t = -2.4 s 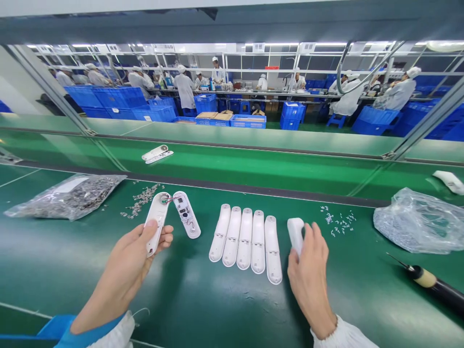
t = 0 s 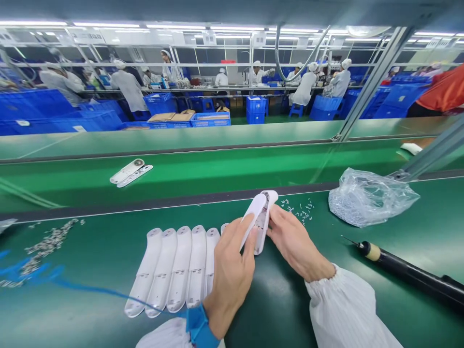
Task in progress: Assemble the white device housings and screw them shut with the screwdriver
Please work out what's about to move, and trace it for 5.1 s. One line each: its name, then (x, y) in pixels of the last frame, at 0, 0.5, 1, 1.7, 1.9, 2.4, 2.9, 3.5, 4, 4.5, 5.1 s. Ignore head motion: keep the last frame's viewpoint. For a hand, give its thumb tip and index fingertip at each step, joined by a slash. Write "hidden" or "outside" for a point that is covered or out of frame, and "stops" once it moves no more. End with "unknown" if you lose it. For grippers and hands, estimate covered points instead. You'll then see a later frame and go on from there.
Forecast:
white device housing: (257, 222) (259, 222) (262, 217) (260, 226) (260, 226) (264, 226) (252, 232) (249, 237) (168, 239) (117, 279) (117, 279)
white device housing: (131, 173) (131, 173) (131, 173) (131, 173) (131, 173) (131, 173) (131, 173) (131, 173) (131, 173) (131, 173) (235, 166)
left hand: (253, 232)/(256, 215) (259, 234)/(258, 211) (262, 235)/(259, 211) (270, 236)/(270, 226) (269, 237)/(269, 225) (270, 232)/(274, 237) (264, 234)/(256, 228) (250, 220)/(258, 248) (177, 237)/(180, 230) (154, 226)/(161, 222) (240, 163)/(236, 164)
right hand: (272, 205)/(257, 202) (270, 211)/(259, 198) (272, 210)/(262, 195) (259, 213)/(260, 209) (259, 213)/(262, 210) (261, 213)/(265, 212) (274, 205)/(254, 208) (270, 208)/(252, 209) (243, 237)/(244, 230) (236, 245)/(233, 236) (266, 210)/(263, 206)

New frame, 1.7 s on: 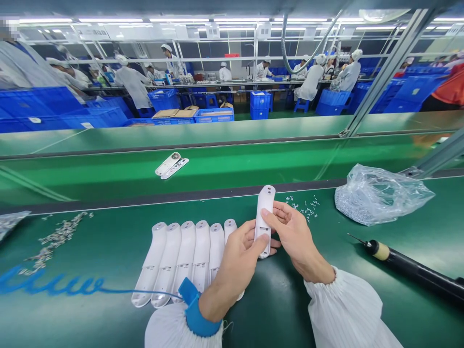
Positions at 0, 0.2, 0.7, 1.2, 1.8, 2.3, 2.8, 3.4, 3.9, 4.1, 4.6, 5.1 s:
white device housing: (265, 221) (265, 221) (267, 222) (256, 226) (254, 231) (174, 231) (123, 271) stops
white device housing: (172, 165) (172, 165) (172, 165) (172, 165) (172, 165) (172, 165) (172, 165) (247, 156) (271, 212) (274, 215) (277, 220) (265, 214)
left hand: (274, 232)/(274, 221) (273, 232)/(273, 221) (274, 228)/(278, 233) (268, 230)/(260, 224) (254, 215)/(261, 244) (181, 231)/(184, 224) (159, 220)/(165, 216) (244, 158)/(239, 159) (244, 216)/(241, 219) (254, 230)/(259, 227) (270, 233)/(265, 227) (252, 227)/(254, 212)
right hand: (263, 208)/(263, 204) (263, 209)/(266, 205) (265, 208)/(269, 207) (279, 200)/(257, 203) (274, 203)/(256, 204) (246, 232)/(247, 226) (239, 239)/(237, 231) (270, 206)/(267, 202) (291, 192)/(266, 194) (285, 193)/(270, 196) (288, 192)/(273, 206) (272, 203)/(254, 202)

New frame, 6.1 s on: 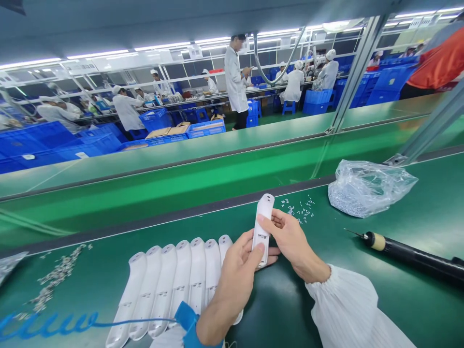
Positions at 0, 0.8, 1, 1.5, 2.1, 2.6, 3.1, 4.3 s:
white device housing: (262, 230) (249, 242) (253, 233) (250, 247) (274, 267) (321, 296) (321, 296) (298, 295)
black electric screwdriver: (415, 257) (415, 257) (415, 257) (415, 257) (460, 279) outside outside (381, 199)
left hand: (268, 241)/(267, 227) (263, 238)/(264, 248) (259, 242)/(256, 227) (255, 234)/(263, 253) (280, 297)/(269, 258) (371, 283)/(389, 250) (455, 331)/(438, 345) (290, 251)/(295, 241)
right hand: (259, 216)/(258, 217) (264, 219)/(244, 217) (273, 206)/(251, 212) (266, 215)/(253, 218) (363, 241)/(359, 226) (403, 268)/(397, 245) outside/(460, 272) (374, 184)/(389, 182)

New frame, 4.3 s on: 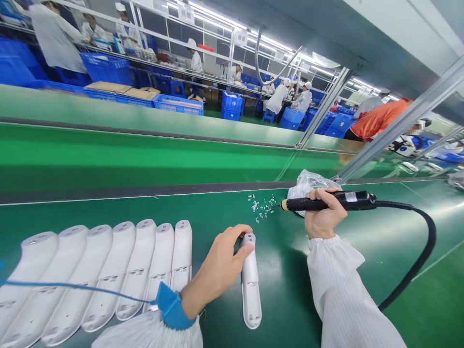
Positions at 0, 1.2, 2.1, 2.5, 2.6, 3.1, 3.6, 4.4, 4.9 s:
white device housing: (250, 280) (246, 287) (246, 287) (246, 287) (246, 287) (241, 270) (243, 269) (245, 268) (247, 269)
black electric screwdriver: (326, 202) (344, 241) (336, 242) (348, 246) (348, 251) (328, 282) (313, 270) (338, 241) (330, 215)
left hand: (248, 243)/(254, 234) (260, 242)/(262, 251) (261, 248)/(267, 256) (257, 248)/(260, 224) (250, 245)/(255, 226) (242, 236)/(245, 223) stops
right hand: (322, 192)/(332, 193) (364, 227)/(371, 224) (356, 226)/(363, 218) (361, 229)/(370, 228) (360, 234)/(373, 231) (325, 266)/(338, 261) (295, 249)/(304, 241) (325, 227)/(333, 222) (321, 201)/(330, 201)

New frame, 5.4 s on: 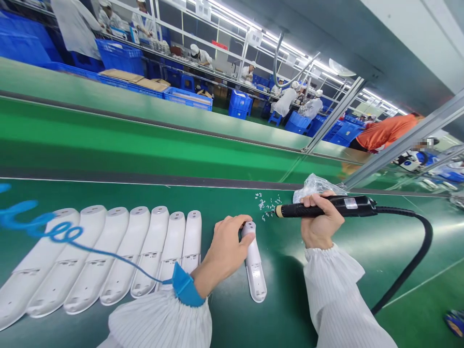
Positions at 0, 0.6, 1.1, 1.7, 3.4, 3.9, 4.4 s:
black electric screwdriver: (324, 208) (337, 212) (338, 227) (349, 237) hidden (348, 321) (331, 300)
left hand: (249, 233)/(252, 221) (251, 233)/(254, 221) (259, 229)/(265, 230) (264, 233)/(261, 240) (251, 235)/(258, 222) stops
right hand: (317, 196)/(325, 198) (327, 197)/(336, 201) (341, 212)/(348, 217) (348, 223)/(355, 225) unknown

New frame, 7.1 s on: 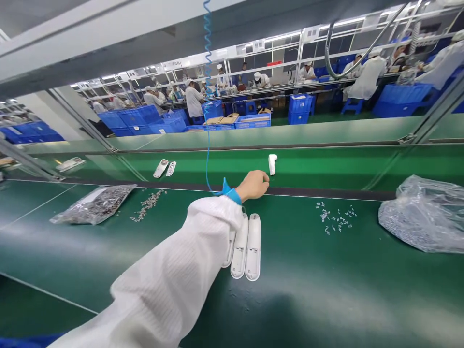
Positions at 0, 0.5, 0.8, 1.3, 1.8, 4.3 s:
white device housing: (253, 246) (240, 235) (213, 229) (275, 231) (282, 233) (277, 245)
white device housing: (182, 230) (182, 230) (153, 228) (149, 226) stops
white device housing: (194, 229) (194, 229) (163, 227) (159, 226) stops
white device housing: (204, 232) (204, 232) (171, 230) (169, 226) stops
white device housing: (215, 233) (215, 233) (182, 230) (179, 228) stops
white device housing: (228, 244) (228, 244) (193, 230) stops
white device housing: (240, 246) (240, 246) (203, 232) stops
black electric screwdriver: hidden hidden hidden outside (442, 238) (448, 286)
open white device housing: (165, 168) (165, 168) (165, 168) (165, 168) (165, 168) (233, 202)
left hand: (270, 184)/(269, 181) (245, 240)/(256, 227) (223, 228)/(230, 218) (273, 221)/(280, 209) (287, 231)/(295, 220) (250, 221)/(252, 218)

